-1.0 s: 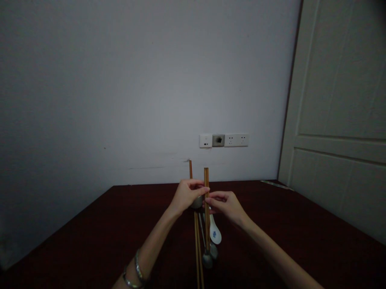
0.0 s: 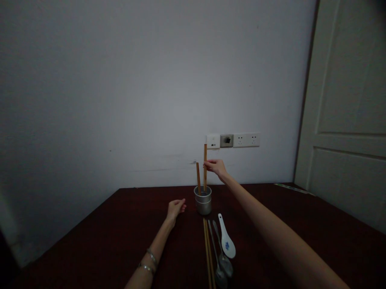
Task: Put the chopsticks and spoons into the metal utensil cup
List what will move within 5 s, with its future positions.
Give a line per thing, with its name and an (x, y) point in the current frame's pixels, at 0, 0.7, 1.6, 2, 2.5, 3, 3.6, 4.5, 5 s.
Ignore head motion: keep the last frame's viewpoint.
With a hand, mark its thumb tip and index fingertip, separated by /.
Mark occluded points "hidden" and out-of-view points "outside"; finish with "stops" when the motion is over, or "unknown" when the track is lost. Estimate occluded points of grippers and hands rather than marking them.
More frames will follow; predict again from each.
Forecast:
pair of brown wooden chopsticks: (205, 170) (202, 183) stops
pair of light bamboo chopsticks: (209, 252) (209, 252) (209, 252) (209, 252) (209, 252) (209, 252) (209, 252) (209, 252) (209, 261)
left hand: (186, 199)/(185, 204) (188, 201)/(187, 206) (187, 201)/(187, 206) (188, 201)/(187, 206) (187, 202)/(187, 206) (187, 203)/(187, 206) (189, 205)/(190, 207) (207, 233)/(203, 233) (212, 234)/(207, 231)
right hand: (204, 163)/(205, 164) (201, 177)/(202, 178) (200, 182)/(201, 181) (200, 183)/(201, 181) (208, 184)/(208, 181) (242, 208)/(239, 204) stops

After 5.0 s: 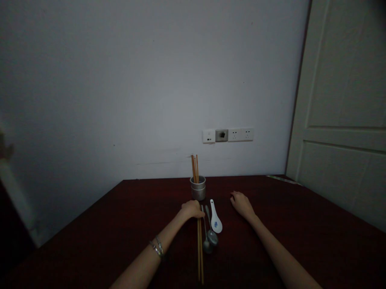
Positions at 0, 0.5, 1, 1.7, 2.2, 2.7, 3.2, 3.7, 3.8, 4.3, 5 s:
pair of light bamboo chopsticks: (200, 238) (198, 239) (193, 220) (196, 204) (196, 198) (205, 194) stops
left hand: (203, 216)/(199, 214) (203, 215)/(199, 212) (196, 192)/(194, 194) (198, 177)/(196, 180) (197, 176)/(195, 177) (202, 168)/(202, 166) (203, 169)/(203, 168) (203, 169)/(203, 169) (203, 169)/(203, 168) (203, 171)/(203, 170) (205, 173)/(207, 171)
right hand: (233, 198)/(231, 194) (233, 198)/(231, 194) (233, 198)/(231, 194) (215, 183)/(211, 181) (192, 188)/(190, 190) (202, 188)/(197, 188) (202, 189)/(196, 189) (202, 189)/(196, 190) (202, 189)/(196, 191) (204, 192)/(199, 191) (205, 165)/(203, 157)

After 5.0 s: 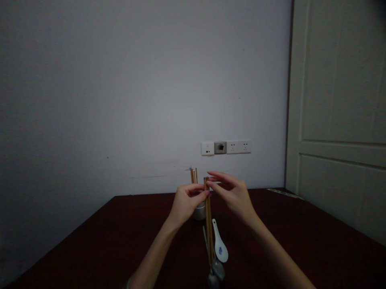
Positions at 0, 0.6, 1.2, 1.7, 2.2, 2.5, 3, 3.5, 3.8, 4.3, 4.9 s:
pair of light bamboo chopsticks: (209, 221) (212, 227) (211, 229) (210, 228) (196, 217) (192, 214) (194, 219) (193, 221) (193, 222) (202, 175) (201, 179)
left hand: (210, 193)/(211, 190) (212, 197)/(215, 196) (212, 199)/(215, 200) (211, 199)/(214, 200) (196, 189)/(197, 191) (192, 187)/(192, 190) (195, 189)/(194, 191) (195, 190)/(195, 190) (193, 190)/(194, 189) (175, 195)/(176, 200) (178, 204)/(179, 210)
right hand: (210, 184)/(207, 175) (210, 187)/(206, 181) (209, 190)/(205, 185) (208, 190)/(205, 185) (206, 201)/(201, 191) (194, 212)/(191, 206) (191, 210)/(189, 209) (190, 209)/(189, 210) (190, 210)/(188, 211) (201, 169)/(200, 170) (200, 170)/(200, 171)

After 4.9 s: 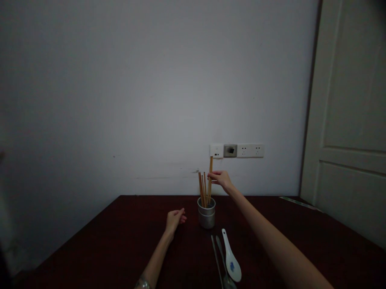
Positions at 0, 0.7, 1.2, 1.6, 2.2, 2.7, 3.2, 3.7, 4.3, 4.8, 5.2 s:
pair of light bamboo chopsticks: (210, 184) (208, 195) stops
left hand: (184, 208)/(185, 214) (184, 210)/(185, 215) (184, 210)/(185, 215) (184, 210)/(185, 215) (184, 211)/(185, 215) (185, 212)/(186, 216) (187, 213)/(187, 218) (196, 237)/(197, 239) (216, 253)/(212, 249) stops
right hand: (208, 175)/(209, 176) (206, 189)/(207, 190) (206, 191)/(207, 192) (206, 194)/(207, 195) (224, 200)/(223, 203) (246, 228)/(243, 222) stops

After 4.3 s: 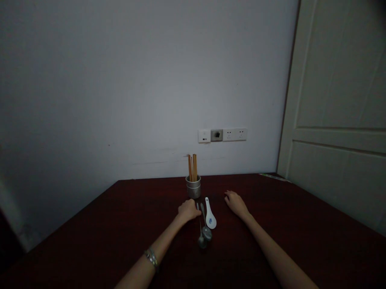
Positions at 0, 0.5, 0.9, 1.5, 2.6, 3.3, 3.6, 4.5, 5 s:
long thin metal spoon with round bowl: (200, 225) (201, 225) (201, 225) (200, 225) (203, 216) (209, 182) (207, 175) (189, 175) (194, 184)
left hand: (199, 214)/(196, 212) (200, 213)/(198, 210) (201, 215)/(199, 212) (199, 214)/(199, 214) (203, 201)/(203, 202) (198, 184)/(198, 188) (213, 188)/(210, 183) (186, 169)/(187, 169) (197, 173)/(199, 175)
right hand: (227, 197)/(224, 193) (227, 197)/(225, 194) (227, 197)/(224, 193) (227, 197)/(224, 193) (198, 191)/(199, 191) (221, 166)/(222, 167) (224, 166)/(225, 166) (201, 187)/(201, 188) (191, 202)/(192, 200)

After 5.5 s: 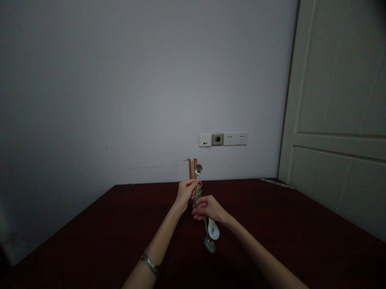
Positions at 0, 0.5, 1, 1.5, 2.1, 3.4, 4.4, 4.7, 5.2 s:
long thin metal spoon with round bowl: (196, 191) (192, 191) (185, 168) (188, 172) (189, 181) (190, 185) stops
left hand: (199, 180)/(201, 183) (193, 180)/(193, 183) (187, 160)/(186, 162) (188, 165)/(188, 167) (189, 174)/(188, 176) (189, 180)/(189, 181) (190, 179)/(190, 181) (188, 180)/(188, 182) (173, 187)/(174, 192)
right hand: (193, 211)/(195, 209) (194, 213)/(194, 210) (207, 183)/(209, 176) (197, 193)/(201, 178) (195, 200)/(196, 182) (195, 200)/(195, 186) (196, 200)/(194, 186) (196, 201)/(195, 185) (208, 195)/(209, 183)

